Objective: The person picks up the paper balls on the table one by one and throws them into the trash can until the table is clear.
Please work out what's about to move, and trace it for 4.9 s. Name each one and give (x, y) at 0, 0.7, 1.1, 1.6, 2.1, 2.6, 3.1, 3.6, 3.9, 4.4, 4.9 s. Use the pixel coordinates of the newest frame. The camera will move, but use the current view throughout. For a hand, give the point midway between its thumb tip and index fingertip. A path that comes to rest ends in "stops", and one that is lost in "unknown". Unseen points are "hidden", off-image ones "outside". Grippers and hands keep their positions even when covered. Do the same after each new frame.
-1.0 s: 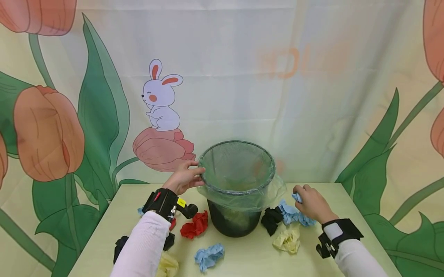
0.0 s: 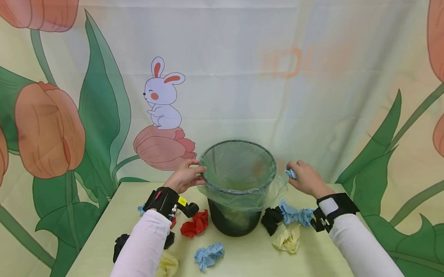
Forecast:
crumpled blue paper ball: (291, 174) (286, 160) (278, 156) (266, 152) (255, 153) (249, 156) (248, 158) (248, 162) (232, 214) stops
right hand: (276, 170) (271, 158) (264, 154) (253, 151) (244, 151) (238, 154) (234, 155) (234, 155) (234, 155) (242, 153) (259, 155)

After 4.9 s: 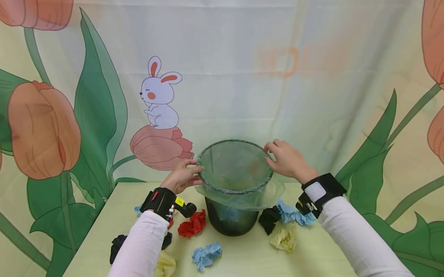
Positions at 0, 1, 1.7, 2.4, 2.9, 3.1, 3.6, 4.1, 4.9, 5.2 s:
crumpled yellow paper ball: (283, 239) (283, 239) (283, 239) (283, 239) (279, 242) (278, 243) (277, 242) (278, 243) (282, 231) (284, 224)
right hand: (256, 154) (267, 178) (264, 209) (263, 224) (262, 231) (263, 231) (264, 231) (265, 231) (269, 220) (270, 216)

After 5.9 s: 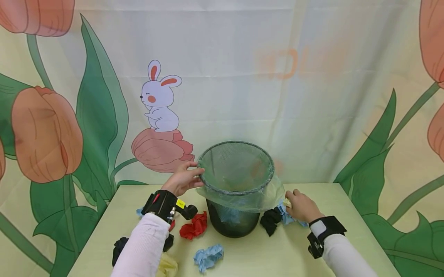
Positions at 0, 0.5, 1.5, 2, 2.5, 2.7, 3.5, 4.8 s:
crumpled yellow paper ball: (287, 202) (287, 189) (284, 166) (281, 158) (270, 153) (266, 153) (244, 157) hidden
right hand: (275, 196) (275, 184) (272, 164) (269, 158) (259, 153) (256, 153) (236, 156) (235, 156)

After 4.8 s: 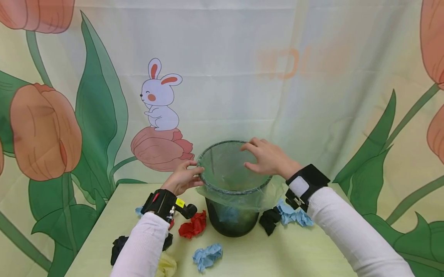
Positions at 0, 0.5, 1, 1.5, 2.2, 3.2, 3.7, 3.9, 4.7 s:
crumpled black paper ball: (269, 220) (269, 220) (269, 220) (269, 220) (269, 220) (269, 220) (265, 220) (265, 223) (268, 233)
right hand: (236, 155) (247, 152) (263, 151) (268, 158) (267, 177) (256, 201) (253, 208) (253, 209) (254, 222)

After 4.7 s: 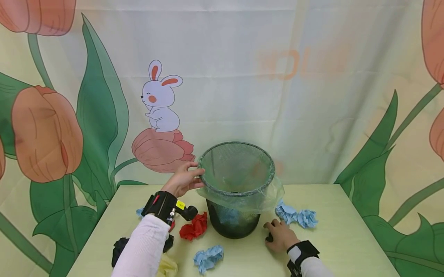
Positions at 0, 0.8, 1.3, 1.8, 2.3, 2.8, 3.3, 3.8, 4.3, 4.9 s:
crumpled black paper ball: (269, 236) (272, 231) (276, 217) (279, 205) (284, 191) (283, 182) (284, 172) (281, 163) (276, 155) (267, 152)
right hand: (255, 225) (260, 221) (264, 209) (266, 194) (268, 186) (271, 179) (271, 170) (269, 161) (264, 154) (254, 151)

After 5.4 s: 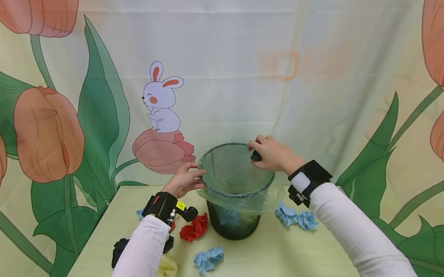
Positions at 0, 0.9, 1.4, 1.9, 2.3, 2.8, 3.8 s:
crumpled black paper ball: (256, 155) (248, 161) (227, 189) stops
right hand: (243, 155) (235, 157) (237, 157) (246, 153) (259, 150) (269, 158) (271, 185)

